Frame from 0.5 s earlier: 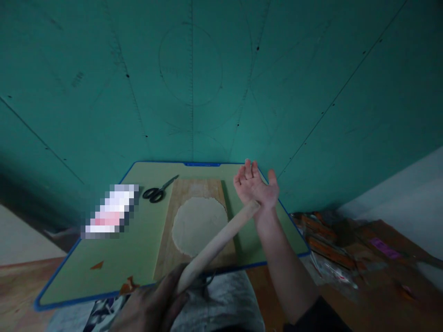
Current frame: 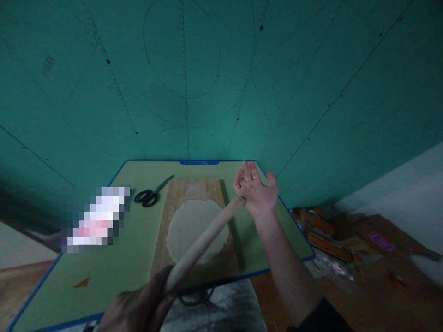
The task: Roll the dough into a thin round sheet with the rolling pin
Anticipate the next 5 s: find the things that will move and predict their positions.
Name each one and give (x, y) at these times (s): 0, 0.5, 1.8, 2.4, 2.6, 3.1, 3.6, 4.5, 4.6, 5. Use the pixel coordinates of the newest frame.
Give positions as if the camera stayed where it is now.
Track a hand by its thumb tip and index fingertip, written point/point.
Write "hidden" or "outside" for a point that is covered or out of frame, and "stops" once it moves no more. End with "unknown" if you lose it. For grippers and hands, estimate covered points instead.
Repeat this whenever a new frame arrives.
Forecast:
wooden rolling pin: (201, 245) (188, 235) (179, 240) (181, 223) (178, 218) (189, 229) (189, 215) (210, 212) stops
right hand: (268, 170)/(254, 163) (258, 169)/(245, 169) (196, 210)/(198, 218) (186, 191)/(185, 186) (179, 180)/(179, 183) (201, 218)/(200, 199) (200, 209)/(202, 190) (219, 222)/(217, 203) (219, 211)/(221, 195) (223, 212)/(223, 199)

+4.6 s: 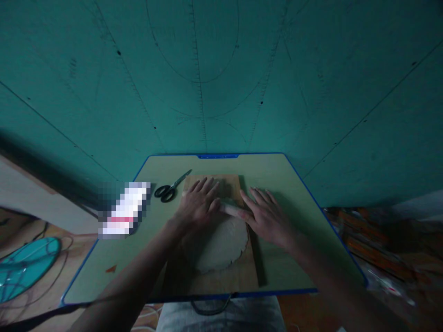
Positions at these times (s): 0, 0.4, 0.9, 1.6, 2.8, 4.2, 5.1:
wooden rolling pin: (229, 208) (228, 212) (215, 231) (220, 213) (217, 196) (208, 231) (215, 210)
left hand: (218, 199)/(219, 184) (218, 206)/(217, 195) (201, 247)/(202, 217) (217, 207)/(209, 192) (210, 204)/(207, 199) (179, 230)/(187, 226) (207, 187)/(204, 186)
right hand: (237, 211)/(240, 193) (241, 214)/(242, 197) (233, 253)/(233, 219) (240, 201)/(237, 189) (238, 184)/(238, 171) (246, 234)/(244, 209) (240, 195)/(238, 181)

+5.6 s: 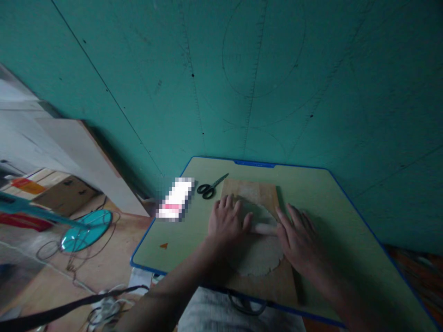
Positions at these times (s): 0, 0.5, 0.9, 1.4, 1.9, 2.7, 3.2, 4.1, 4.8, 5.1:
wooden rolling pin: (255, 228) (256, 222) (252, 209) (251, 233) (263, 214) (248, 219) (241, 208) (232, 243) (247, 245) (222, 244)
left hand: (249, 213)/(239, 204) (248, 203)/(241, 196) (247, 185)/(244, 183) (249, 205)/(244, 196) (272, 179)/(266, 180) (249, 213)/(241, 199) (237, 197)/(234, 192) (223, 278)/(235, 253) (252, 293)/(269, 277) (213, 295)/(227, 284)
right hand: (276, 226)/(274, 210) (261, 226)/(269, 203) (259, 199)/(266, 185) (265, 275)/(259, 238) (291, 222)/(283, 212) (271, 200)/(269, 187) (255, 184)/(252, 175) (223, 203)/(219, 188) (235, 205)/(229, 193) (205, 198)/(204, 191)

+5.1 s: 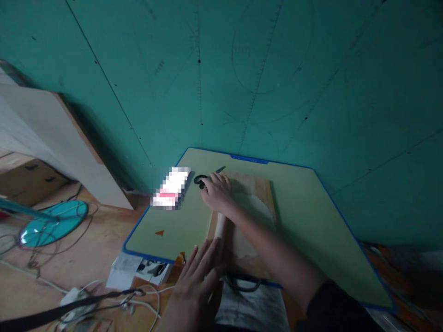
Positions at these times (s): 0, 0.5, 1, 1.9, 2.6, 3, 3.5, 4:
wooden rolling pin: (219, 232) (245, 239) (245, 242) (251, 247) (265, 228) (264, 236) (264, 230) (254, 226)
left hand: (212, 278)/(224, 268) (228, 263)/(238, 240) (231, 252)/(228, 225) (237, 267)/(236, 234) (265, 191)/(257, 189) (261, 209)/(250, 198) (274, 233)/(270, 214) (274, 230)/(272, 217)
right hand: (203, 188)/(201, 182) (261, 223)/(254, 208) (272, 251)/(266, 227) (282, 255)/(271, 237) (295, 225)/(287, 216) (292, 237)/(283, 227) (290, 217)/(283, 220) (279, 209)/(268, 201)

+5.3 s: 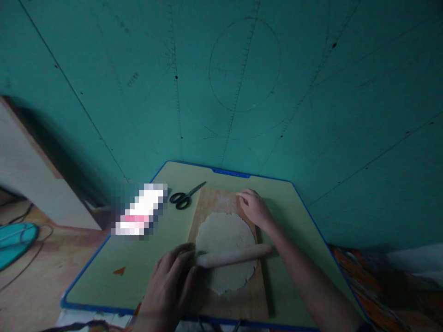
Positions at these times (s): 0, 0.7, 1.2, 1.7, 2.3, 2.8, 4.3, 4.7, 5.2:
wooden rolling pin: (227, 257) (227, 257) (226, 257) (227, 258) (203, 261) (182, 243) (238, 270) (236, 270) (241, 269)
left hand: (195, 269)/(197, 254) (192, 269)/(197, 255) (193, 268)/(198, 255) (194, 269)/(197, 254) (179, 280)/(183, 270) (168, 282)/(170, 256) (176, 284)/(182, 276) stops
right hand: (241, 198)/(233, 196) (239, 193)/(234, 188) (270, 191)/(267, 192) (352, 250)/(353, 260) (219, 263)/(216, 237) (183, 217)/(183, 201) outside/(228, 279) outside/(230, 301) (228, 331)/(233, 294)

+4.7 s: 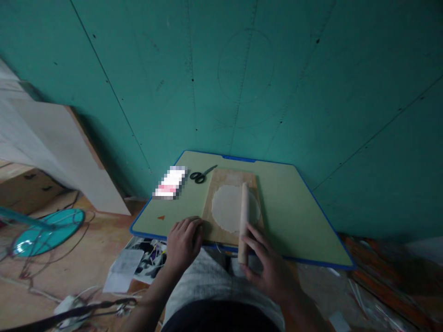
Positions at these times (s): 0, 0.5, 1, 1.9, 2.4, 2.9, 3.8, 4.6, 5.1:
wooden rolling pin: (244, 220) (247, 220) (240, 217) (217, 215) (217, 226) (215, 230) (217, 229) (202, 226) (215, 226)
left hand: (199, 227)/(203, 224) (200, 227)/(203, 224) (198, 227)/(199, 218) (198, 206)/(195, 212) (202, 217)/(201, 221) (203, 231)/(206, 213) (196, 251)/(214, 228) (190, 251)/(201, 222) (202, 260)/(221, 244)
right hand: (244, 261)/(240, 238) (239, 257)/(242, 235) (258, 242)/(250, 227) (226, 190)/(226, 192) (230, 213)/(227, 198) (227, 218)/(226, 201) (223, 196)/(216, 191) (197, 196)/(191, 187) (214, 203)/(205, 194)

